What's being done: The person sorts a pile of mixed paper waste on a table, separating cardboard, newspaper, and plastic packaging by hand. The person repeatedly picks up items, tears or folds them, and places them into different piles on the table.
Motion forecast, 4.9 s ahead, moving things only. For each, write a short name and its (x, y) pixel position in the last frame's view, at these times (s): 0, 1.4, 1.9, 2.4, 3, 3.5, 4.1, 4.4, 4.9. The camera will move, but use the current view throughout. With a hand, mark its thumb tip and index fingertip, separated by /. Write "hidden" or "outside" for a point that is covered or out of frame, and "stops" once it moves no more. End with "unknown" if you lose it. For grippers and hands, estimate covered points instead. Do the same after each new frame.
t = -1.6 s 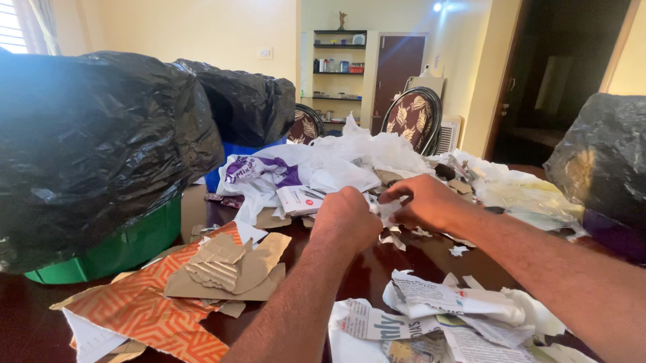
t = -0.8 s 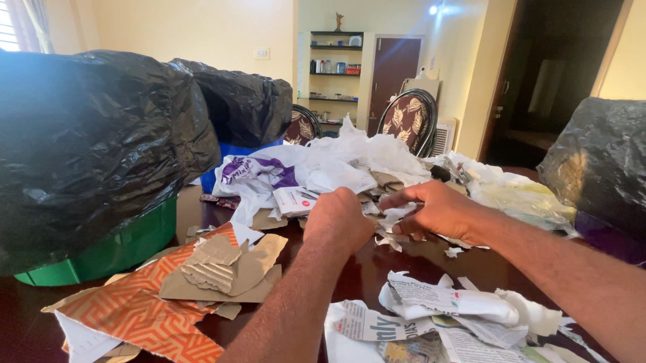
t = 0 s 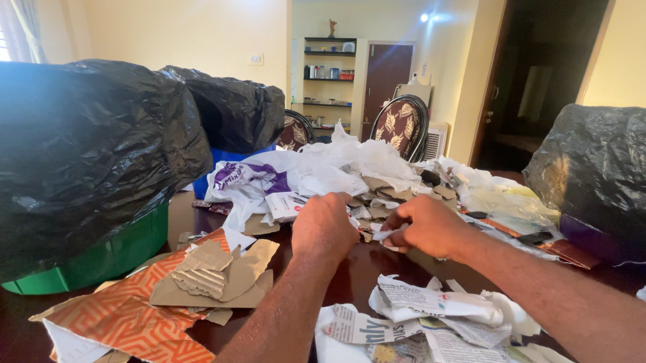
translucent white plastic bag: (361, 159) (361, 159) (361, 159) (361, 159) (361, 159) (361, 159) (368, 157) (370, 159) (390, 167)
bunch of small white paper scraps: (382, 233) (411, 250) (398, 264) (412, 274) (402, 275) stops
bunch of cardboard and paper scraps: hidden (400, 196) (400, 196) (400, 196) (400, 196) (400, 196) (378, 197) (387, 206) (413, 224)
left hand: (342, 231)/(348, 205) (397, 247)/(391, 256) (379, 250)/(378, 257) (408, 271)/(397, 279) (387, 242)/(385, 242) (357, 175)/(355, 156) (355, 220)/(342, 190) (360, 230)/(352, 201) (372, 246)/(367, 206)
right hand: (390, 243)/(388, 235) (433, 246)/(418, 246) (428, 257)/(392, 248) (432, 257)/(405, 261) (427, 237)/(410, 238) (396, 180)/(396, 143) (388, 226)/(394, 183) (403, 234)/(402, 195) (433, 247)/(427, 209)

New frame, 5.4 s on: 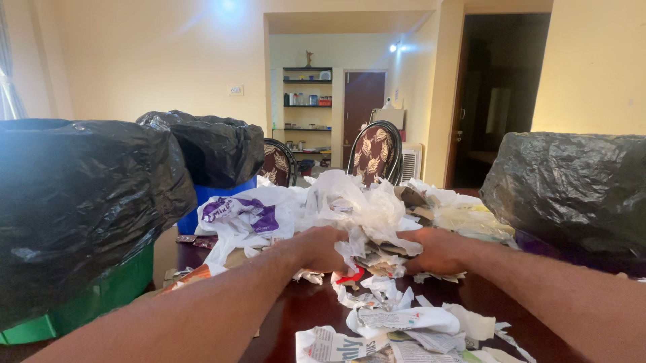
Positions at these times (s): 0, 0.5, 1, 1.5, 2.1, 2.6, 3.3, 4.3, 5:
translucent white plastic bag: (356, 203) (342, 208) (342, 208) (342, 208) (350, 210) (346, 201) (359, 188) (371, 186) (434, 165)
bunch of cardboard and paper scraps: (382, 256) (420, 256) stops
left hand: (348, 275)/(346, 236) (352, 252)/(346, 245) (375, 282)/(369, 284) (370, 248)/(369, 246) (375, 254)/(372, 214) (362, 234)/(356, 207) (387, 210)/(366, 199) (386, 206)/(381, 202) (401, 207)/(329, 171)
right hand: (404, 274)/(397, 235) (419, 253)/(414, 253) (389, 282)/(388, 283) (391, 254)/(394, 240) (393, 250)/(395, 209) (392, 226)/(392, 203) (411, 206)/(399, 196) (407, 198)/(399, 181) (472, 154)/(473, 139)

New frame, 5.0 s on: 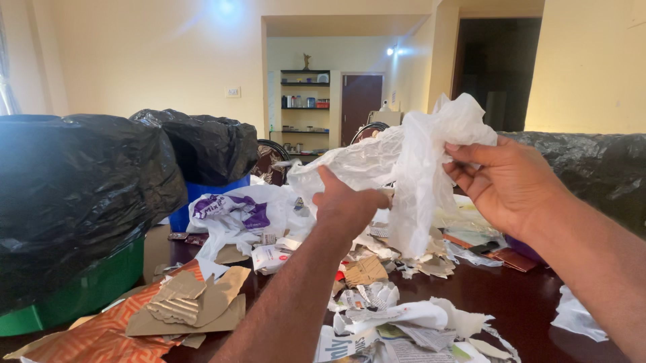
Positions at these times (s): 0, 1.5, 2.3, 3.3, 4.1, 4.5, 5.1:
translucent white plastic bag: (416, 156) outside outside hidden hidden hidden (564, 270)
torn white paper sheet: hidden (361, 225) (361, 225) (333, 226) (344, 186) (370, 277) (364, 325)
left hand: (390, 201)/(320, 165) (617, 242)/(577, 182) outside/(634, 254) (309, 236)/(313, 228) (312, 215)/(294, 186) (338, 248)/(341, 251) (359, 322)/(354, 312)
right hand: (459, 148)/(461, 134) outside outside (342, 227)/(346, 215) (368, 183)/(374, 185) (402, 257)/(400, 253) (388, 304)/(387, 299)

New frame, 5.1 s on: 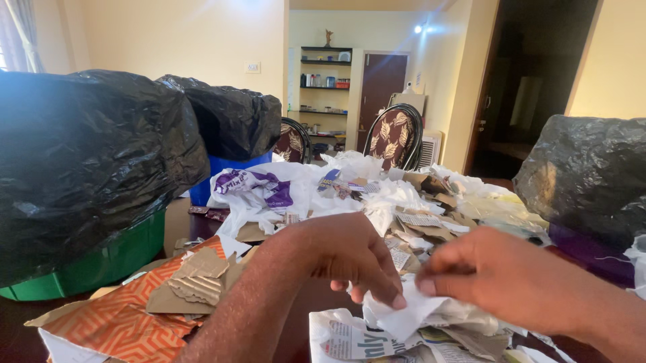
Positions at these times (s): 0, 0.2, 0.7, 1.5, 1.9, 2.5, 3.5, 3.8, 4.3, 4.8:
long white printed carton: (298, 240) (298, 240) (298, 240) (298, 240) (298, 240) (298, 240) hidden hidden (315, 242) (332, 204)
torn white paper sheet: (409, 311) (414, 333) (421, 313) (432, 305) stops
small white paper scrap: hidden hidden hidden (455, 197) (430, 279) hidden hidden hidden hidden hidden
small brown cardboard piece: (403, 263) (403, 263) (403, 263) (403, 263) (403, 263) (402, 269) (190, 234) (168, 264) (186, 263) (186, 263)
left hand: (396, 307)/(388, 296) (393, 337)/(388, 324) (386, 316)/(380, 295) (366, 291)/(363, 274) (360, 271)/(368, 274) (376, 286)/(382, 272) (197, 222)/(194, 215) (149, 237)/(138, 232) (308, 242)/(298, 207) (319, 193)/(304, 202)
right hand: (426, 291)/(421, 285) (429, 320)/(433, 319) (416, 269)/(437, 278) (461, 197)/(464, 206) (459, 281)/(431, 277) (418, 282)/(413, 266) (223, 233)/(232, 230) (228, 247)/(239, 240) (366, 221)/(370, 222) (378, 226)/(376, 227)

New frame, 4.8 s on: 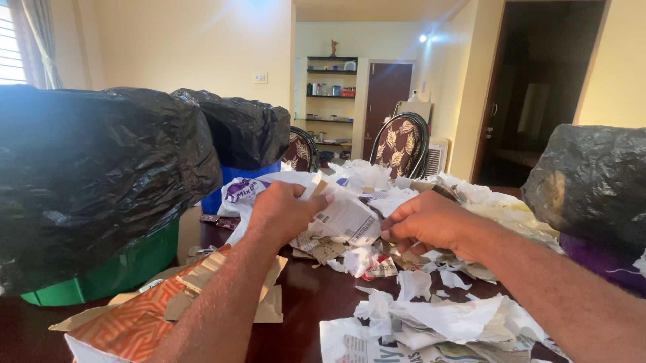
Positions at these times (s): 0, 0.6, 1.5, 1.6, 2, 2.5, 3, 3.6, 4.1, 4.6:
long white printed carton: (341, 211) (349, 176) (221, 261) (224, 260) (239, 249) (184, 277) stops
left hand: (330, 202)/(314, 210) (314, 181)/(313, 193) (186, 283)/(192, 269) (186, 288)/(184, 288) (203, 254)/(196, 261) (364, 284)/(370, 262) (358, 243)/(360, 242) (356, 245)/(354, 243) (359, 255)/(362, 254) (342, 250)/(347, 240)
right hand: (388, 235)/(385, 236) (380, 179)/(378, 189) (230, 254)/(246, 258) (235, 261)/(240, 245) (302, 224)/(301, 225) (402, 285)/(395, 292) (413, 248)/(400, 253) (399, 269)/(394, 260) (398, 284)/(395, 269) (389, 247)/(382, 245)

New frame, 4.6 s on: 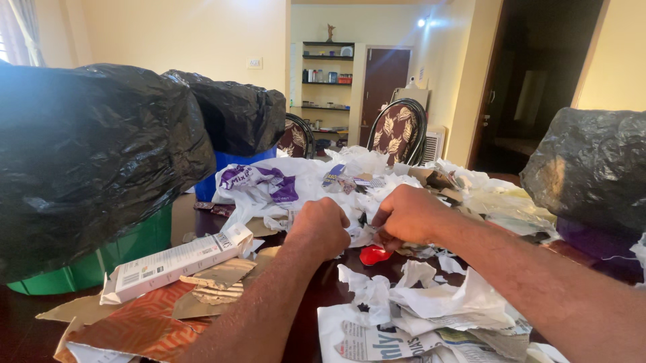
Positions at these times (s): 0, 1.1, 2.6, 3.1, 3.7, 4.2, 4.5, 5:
crumpled white paper scrap: (363, 236) (409, 257) hidden hidden hidden hidden hidden hidden
bundle of white tissue and cardboard scraps: (360, 169) (360, 169) (360, 169) (360, 169) (376, 170) (388, 135) (397, 105) (382, 162)
left hand: (340, 238)/(345, 227) (386, 257)/(390, 249) (331, 209)/(324, 192) (361, 161)/(341, 154) (364, 183)/(366, 176) (381, 131)/(382, 121) (385, 74)/(384, 63) (398, 210)/(381, 192)
right hand: (388, 234)/(381, 233) (409, 257)/(413, 251) (433, 227)/(442, 198) (411, 179)/(424, 159) (397, 197)/(393, 162) (392, 149)/(394, 135) (408, 104)/(407, 81) (406, 210)/(398, 197)

